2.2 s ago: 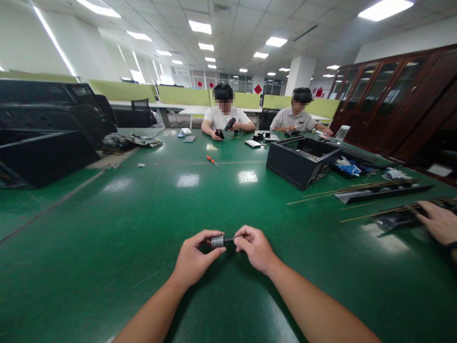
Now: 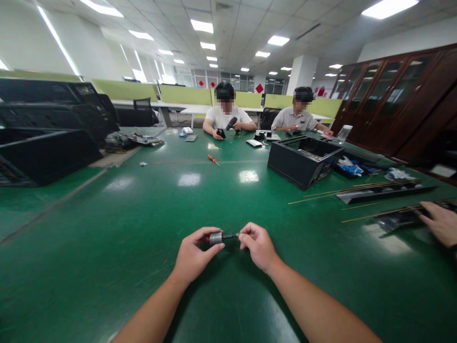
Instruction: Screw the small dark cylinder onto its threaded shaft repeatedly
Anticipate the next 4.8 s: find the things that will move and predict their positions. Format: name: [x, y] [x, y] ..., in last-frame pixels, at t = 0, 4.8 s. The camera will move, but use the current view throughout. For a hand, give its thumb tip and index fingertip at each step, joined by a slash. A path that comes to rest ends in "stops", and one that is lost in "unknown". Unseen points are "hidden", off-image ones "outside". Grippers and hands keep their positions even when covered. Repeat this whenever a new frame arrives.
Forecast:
left hand: [223, 244]/[220, 233] [171, 275]/[165, 260]
right hand: [239, 236]/[241, 238] [228, 261]/[226, 240]

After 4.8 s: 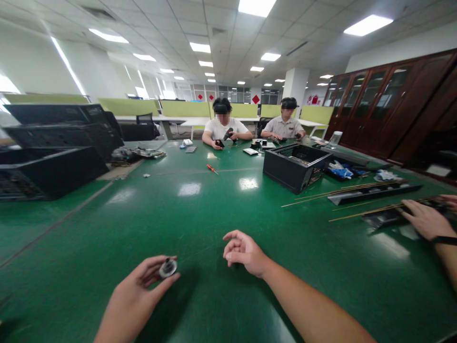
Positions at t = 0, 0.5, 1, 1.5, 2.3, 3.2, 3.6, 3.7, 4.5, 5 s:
metal cylinder with dark threaded shaft: [168, 268] [223, 246] stops
left hand: [176, 271]/[170, 259] [223, 253]/[224, 235] [223, 250]/[224, 241] stops
right hand: [225, 258]/[225, 241] [237, 252]/[231, 230] [233, 251]/[228, 242] [230, 250]/[226, 242] [229, 247]/[227, 245] stops

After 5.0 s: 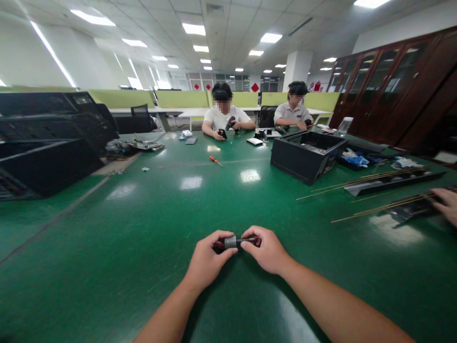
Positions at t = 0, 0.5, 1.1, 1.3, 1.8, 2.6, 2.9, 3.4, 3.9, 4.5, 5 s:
metal cylinder with dark threaded shaft: [233, 242] [233, 241] [233, 240] [233, 240] [232, 241] [231, 239] [230, 238] [229, 237] stops
left hand: [235, 248]/[234, 237] [235, 248]/[234, 236] [236, 247]/[234, 236] [236, 247]/[234, 236] [236, 247]/[234, 236] [234, 245]/[233, 233] [233, 245]/[232, 232] [233, 244]/[231, 232] [233, 243]/[230, 231] stops

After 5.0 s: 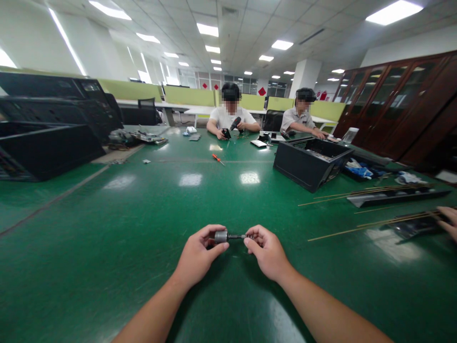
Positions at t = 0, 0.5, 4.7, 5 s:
metal cylinder with dark threaded shaft: hidden hidden [111, 310] [219, 248]
left hand: [228, 245]/[225, 231] [228, 244]/[225, 230] [144, 313]/[142, 280] [227, 260]/[223, 241]
right hand: [245, 240]/[245, 238] [245, 240]/[246, 238] [234, 286]/[222, 268] [241, 262]/[237, 235]

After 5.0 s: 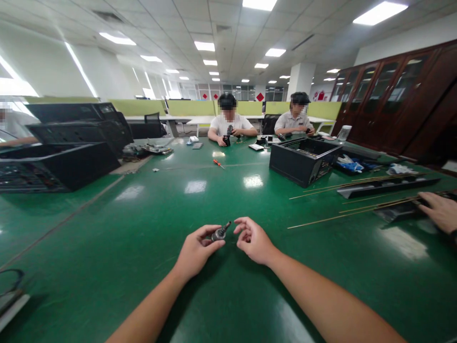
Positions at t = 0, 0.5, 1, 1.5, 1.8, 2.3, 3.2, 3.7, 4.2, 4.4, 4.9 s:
metal cylinder with dark threaded shaft: [219, 233] [230, 235] [230, 236] [230, 236] [230, 236] [230, 235] [230, 234] [228, 234] [228, 232] stops
left hand: [225, 241]/[223, 229] [233, 242]/[231, 230] [233, 242]/[232, 232] [234, 242]/[232, 232] [233, 241]/[232, 231] [233, 241]/[231, 230] [232, 241]/[231, 230] [231, 239]/[229, 228] [231, 238]/[229, 228] stops
right hand: [238, 245]/[234, 224] [242, 243]/[237, 223] [237, 240]/[235, 236] [236, 240]/[235, 236] [235, 238]/[235, 237] [236, 237]/[236, 236] [236, 237]/[236, 235] [237, 235]/[237, 235] [238, 235]/[237, 234] [238, 235]/[237, 234] [239, 232]/[239, 231]

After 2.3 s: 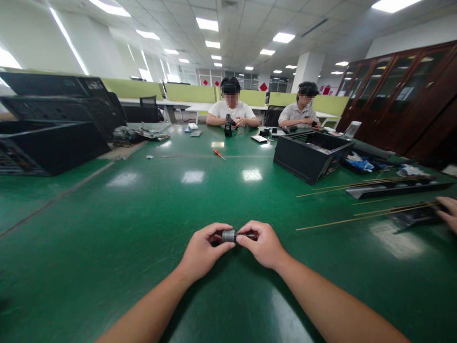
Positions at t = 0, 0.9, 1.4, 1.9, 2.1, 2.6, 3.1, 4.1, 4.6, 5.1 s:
metal cylinder with dark threaded shaft: [231, 235] [230, 235] [229, 234] [228, 232] [228, 232] [227, 230] stops
left hand: [233, 243]/[232, 230] [232, 243]/[231, 230] [232, 241]/[230, 228] [232, 240]/[229, 227] [231, 240]/[229, 227] [230, 237]/[227, 224] stops
right hand: [237, 238]/[237, 237] [238, 238]/[238, 236] [239, 237]/[239, 236] [239, 236]/[239, 235] [240, 236]/[239, 234] [241, 233]/[241, 231] [242, 231]/[242, 230] [245, 228]/[246, 228] stops

